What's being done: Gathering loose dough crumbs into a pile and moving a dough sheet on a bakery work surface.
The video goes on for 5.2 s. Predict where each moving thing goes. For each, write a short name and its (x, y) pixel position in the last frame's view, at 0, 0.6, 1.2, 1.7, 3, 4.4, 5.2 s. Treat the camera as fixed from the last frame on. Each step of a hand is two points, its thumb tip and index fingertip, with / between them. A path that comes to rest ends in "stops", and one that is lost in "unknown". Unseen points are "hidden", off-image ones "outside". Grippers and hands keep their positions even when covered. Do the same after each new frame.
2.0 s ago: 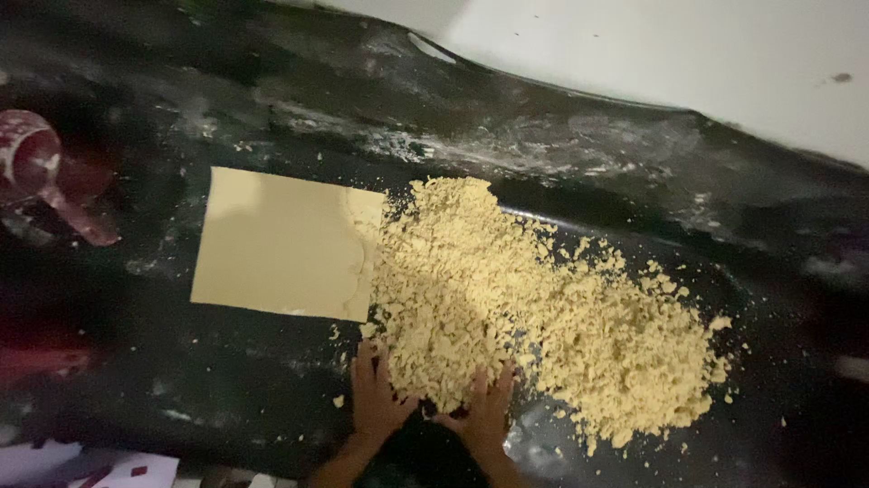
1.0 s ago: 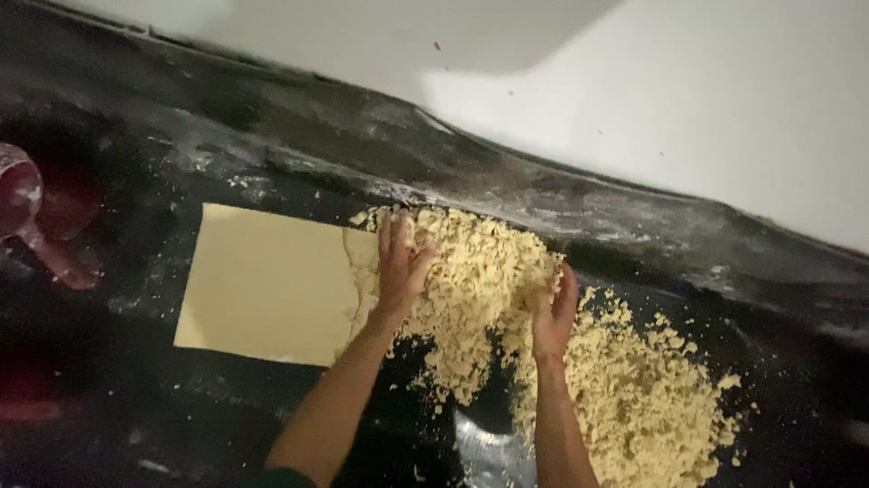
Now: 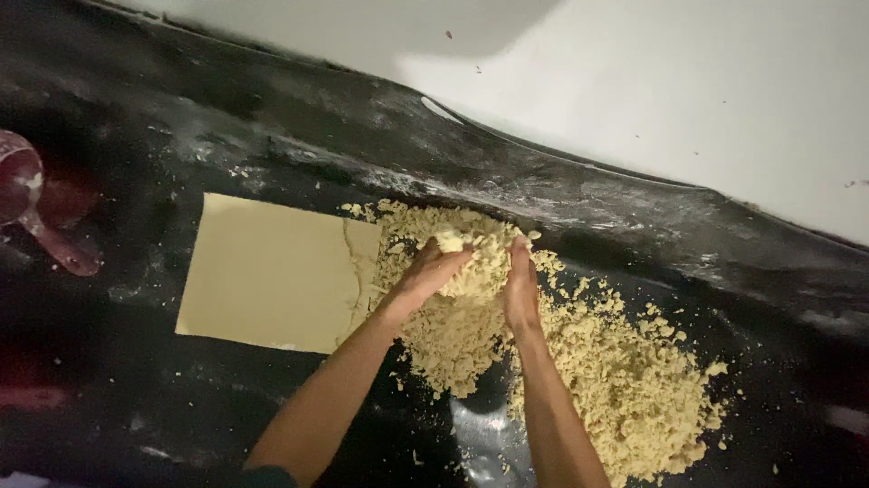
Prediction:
left hand: (481, 237)/(456, 246) (416, 324)/(453, 258) (434, 269)/(447, 255) (454, 270)/(434, 244) (446, 258)/(432, 227) (478, 274)/(433, 248) (457, 242)/(451, 220)
right hand: (521, 233)/(514, 244) (470, 334)/(473, 266) (478, 284)/(506, 259) (482, 273)/(516, 250) (495, 264)/(481, 243) (501, 248)/(500, 251) (478, 266)/(482, 246)

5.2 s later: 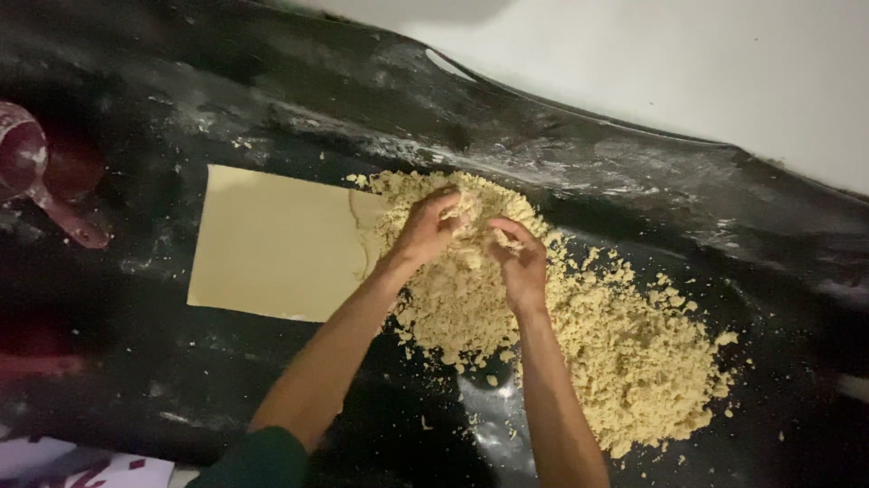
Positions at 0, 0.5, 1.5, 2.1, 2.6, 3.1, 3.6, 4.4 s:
pile of yellow dough crumbs: (523, 298) (524, 293) (527, 295) (529, 290) (528, 299) (533, 306) (540, 301) (559, 323)
left hand: (466, 213)/(460, 191) (444, 196)/(426, 187) (434, 270)/(442, 241) (467, 277)/(427, 256) (480, 222)/(451, 234) (466, 234)/(455, 224) (454, 194)/(442, 182) (501, 252)/(470, 220)
right hand: (487, 237)/(492, 217) (517, 346)/(481, 346) (533, 230)/(556, 205) (507, 216)/(507, 220) (517, 246)/(553, 250) (503, 243)/(509, 219) (516, 369)/(510, 363) (538, 248)/(557, 265)

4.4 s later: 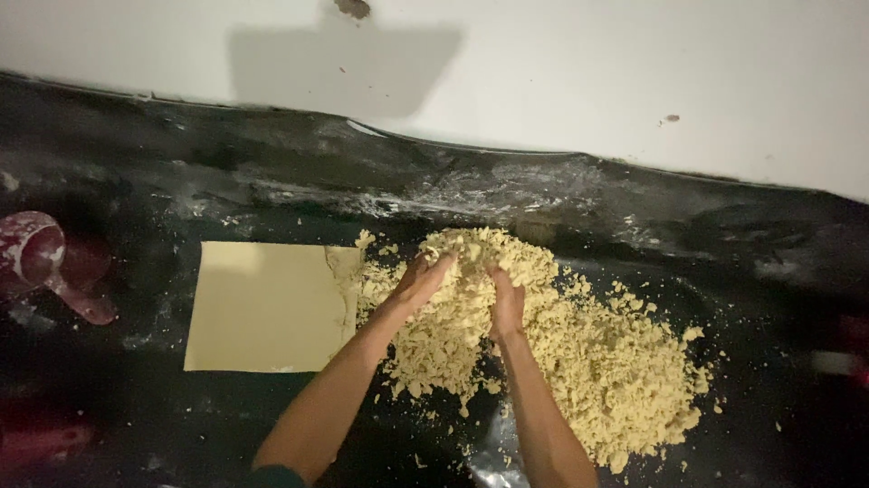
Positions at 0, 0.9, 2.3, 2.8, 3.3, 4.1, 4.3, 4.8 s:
pile of yellow dough crumbs: (523, 332) (511, 324) (513, 329) (514, 327) (514, 319) (505, 310) (510, 313) (512, 324)
left hand: (456, 273)/(433, 254) (441, 327)/(421, 308) (408, 272)/(385, 252) (439, 278)/(415, 257) (459, 273)/(432, 258) (433, 335)/(396, 311) (450, 310)/(408, 290) (465, 285)/(435, 280)
right hand: (488, 266)/(517, 284) (487, 264)/(483, 255) (474, 450)/(475, 440) (508, 285)/(480, 298) (498, 250)/(512, 257) (521, 248)/(513, 243) (499, 260)/(493, 269) (477, 274)/(523, 284)

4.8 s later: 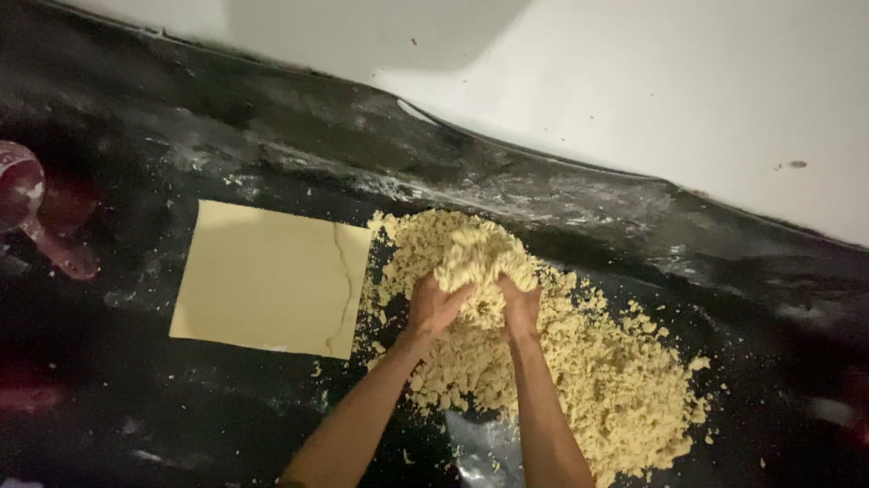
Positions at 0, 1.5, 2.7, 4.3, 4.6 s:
left hand: (481, 287)/(447, 275) (450, 256)/(433, 247) (401, 223)/(384, 198) (453, 264)/(449, 245) (462, 272)/(461, 268)
right hand: (493, 276)/(536, 290) (491, 276)/(477, 287) (405, 355)/(400, 323) (536, 254)/(507, 247) (541, 270)/(524, 273)

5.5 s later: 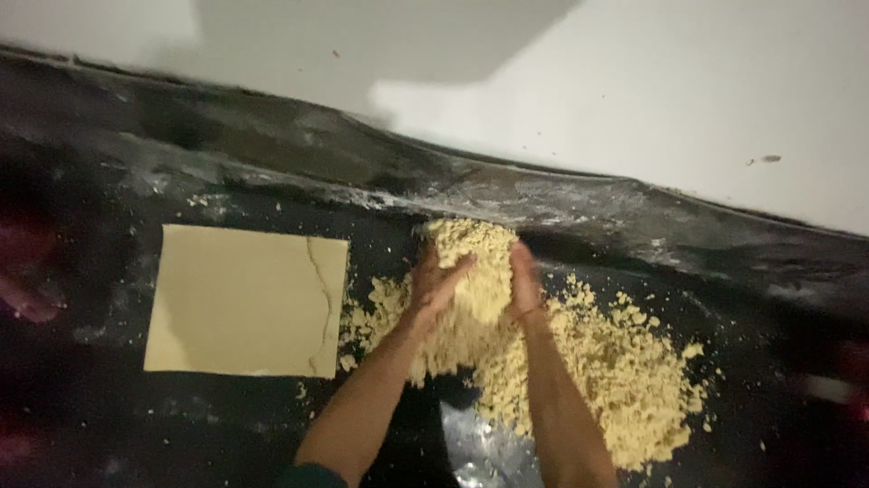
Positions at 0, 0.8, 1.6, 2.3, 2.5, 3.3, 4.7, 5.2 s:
pile of yellow dough crumbs: (509, 332) (515, 351) (504, 338) (501, 341) (502, 335) (509, 344) (510, 342) (509, 336)
left hand: (471, 254)/(434, 239) (419, 322)/(421, 277) (434, 275)/(432, 277) (455, 394)/(411, 331) (437, 369)/(419, 310) (430, 291)/(441, 282) (451, 250)/(419, 268) (436, 326)/(400, 299)
right hand: (513, 255)/(506, 254) (506, 288)/(515, 263) (468, 280)/(509, 284) (466, 252)/(463, 234) (423, 283)/(421, 254) (479, 282)/(476, 280) (503, 262)/(518, 261) (485, 269)/(492, 248)

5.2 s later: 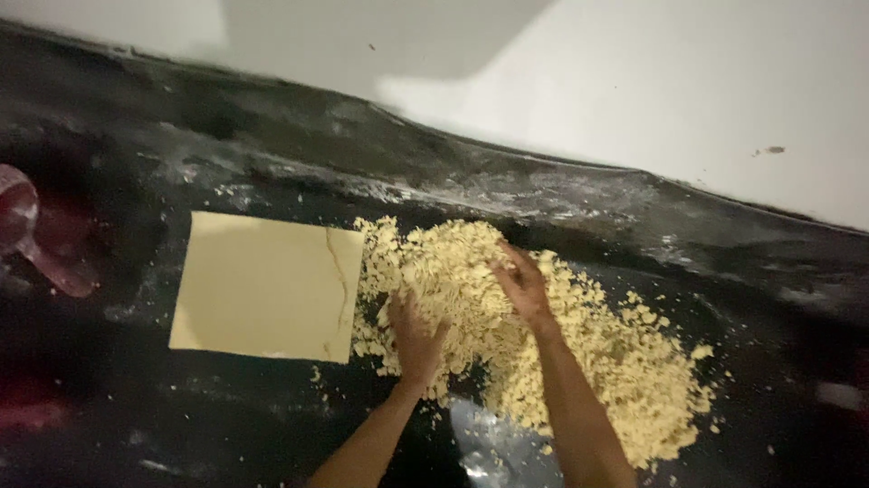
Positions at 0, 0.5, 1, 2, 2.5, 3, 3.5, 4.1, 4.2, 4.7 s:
pile of yellow dough crumbs: (516, 332) (529, 350) (525, 351) (528, 336) (533, 344) (525, 343) (521, 334) (516, 341) stops
left hand: (446, 319)/(412, 293) (451, 294)/(437, 284) (444, 306)/(445, 285) (477, 296)/(462, 289) (482, 273)/(470, 280) (427, 292)/(442, 283) (410, 324)/(407, 302) (427, 334)/(427, 320) (431, 334)/(425, 328) (428, 382)/(414, 339)
right hand: (494, 267)/(501, 247) (489, 286)/(513, 279) (500, 303)/(494, 303) (503, 317)/(516, 303) (539, 298)/(540, 289) (533, 297)/(527, 294) (473, 285)/(484, 251) (485, 315)/(497, 310) (492, 321)/(492, 317) (437, 413)/(435, 386)

